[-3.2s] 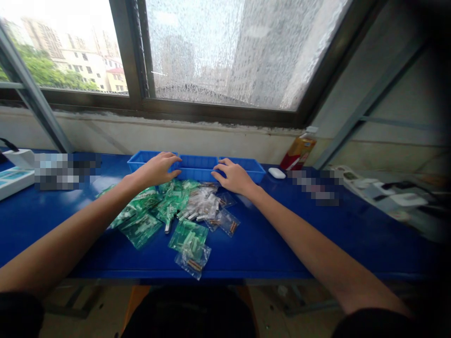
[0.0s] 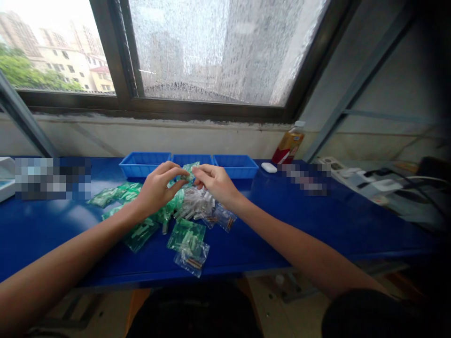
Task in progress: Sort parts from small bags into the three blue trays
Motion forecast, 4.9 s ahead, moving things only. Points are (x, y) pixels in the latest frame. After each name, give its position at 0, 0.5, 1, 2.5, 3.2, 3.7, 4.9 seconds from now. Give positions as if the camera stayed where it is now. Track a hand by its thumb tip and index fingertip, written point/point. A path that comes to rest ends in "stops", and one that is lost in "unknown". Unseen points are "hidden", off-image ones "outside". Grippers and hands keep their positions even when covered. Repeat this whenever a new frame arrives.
small green bag of parts: (189, 173) (182, 168) (145, 159) hidden hidden hidden hidden
small green bag of parts: hidden hidden hidden (187, 171) (163, 151) hidden hidden
left hand: (186, 180)/(188, 175) (178, 167)/(176, 168) (148, 156)/(146, 152) (180, 180)/(185, 178) (160, 157)/(159, 150) unknown
right hand: (193, 169)/(190, 179) (195, 176)/(184, 174) (197, 177)/(197, 181) (193, 168)/(190, 183) (191, 183)/(182, 177) (186, 191)/(181, 188) (196, 181)/(181, 172)

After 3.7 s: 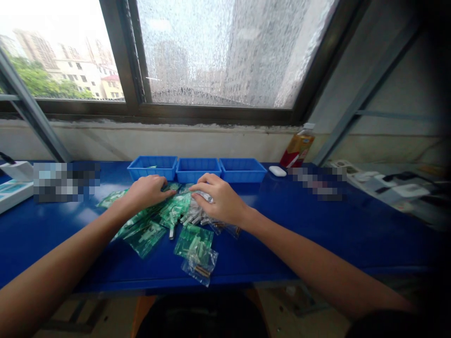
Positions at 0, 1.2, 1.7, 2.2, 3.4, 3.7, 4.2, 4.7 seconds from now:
small green bag of parts: hidden (190, 179) (203, 178) (187, 168) hidden hidden hidden hidden
small green bag of parts: hidden hidden hidden hidden hidden (127, 191) (142, 183) (189, 185)
right hand: (194, 195)/(189, 192) (204, 185)/(189, 176) (204, 175)/(197, 176) (202, 190)/(190, 191) (192, 201)/(189, 200) (190, 203)/(187, 202) (187, 201)/(183, 197) (195, 184)/(189, 186)

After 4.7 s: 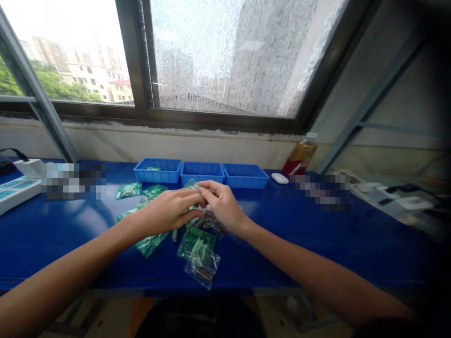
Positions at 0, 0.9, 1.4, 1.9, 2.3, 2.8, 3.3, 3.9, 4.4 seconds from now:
small green bag of parts: (194, 188) (197, 194) (196, 189) (202, 181) (192, 191) hidden hidden hidden hidden
small green bag of parts: hidden hidden hidden hidden hidden hidden (198, 193) (203, 177) (202, 177)
left hand: (200, 213)/(204, 212) (190, 196)/(199, 203) (195, 184)/(195, 195) (198, 200)/(203, 199) (194, 184)/(193, 190) (173, 175)/(172, 168) (191, 197)/(195, 188) (190, 185)/(199, 181) (177, 185)/(179, 189)
right hand: (199, 188)/(193, 189) (197, 185)/(193, 196) (207, 194)/(192, 197) (205, 183)/(201, 191) (209, 197)/(188, 189) (210, 194)/(195, 187) (213, 192)/(201, 187) (205, 182)/(207, 191) (209, 183)/(208, 189)

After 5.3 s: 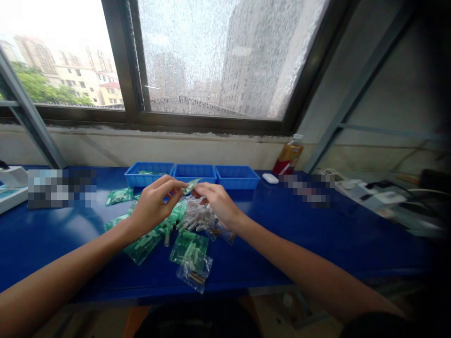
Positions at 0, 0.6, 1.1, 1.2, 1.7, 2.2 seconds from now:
small green bag of parts: (190, 187) (185, 192) (199, 185) (198, 185) (150, 157) hidden
left hand: (183, 191)/(186, 188) (185, 187)/(186, 193) (193, 201)/(195, 197) (183, 184)/(191, 198) (155, 163)/(150, 157) (172, 205)/(179, 197)
right hand: (197, 186)/(188, 192) (199, 197)/(182, 185) (197, 183)/(194, 193) (197, 188)/(189, 184) (198, 194)/(191, 186) (205, 191)/(203, 194)

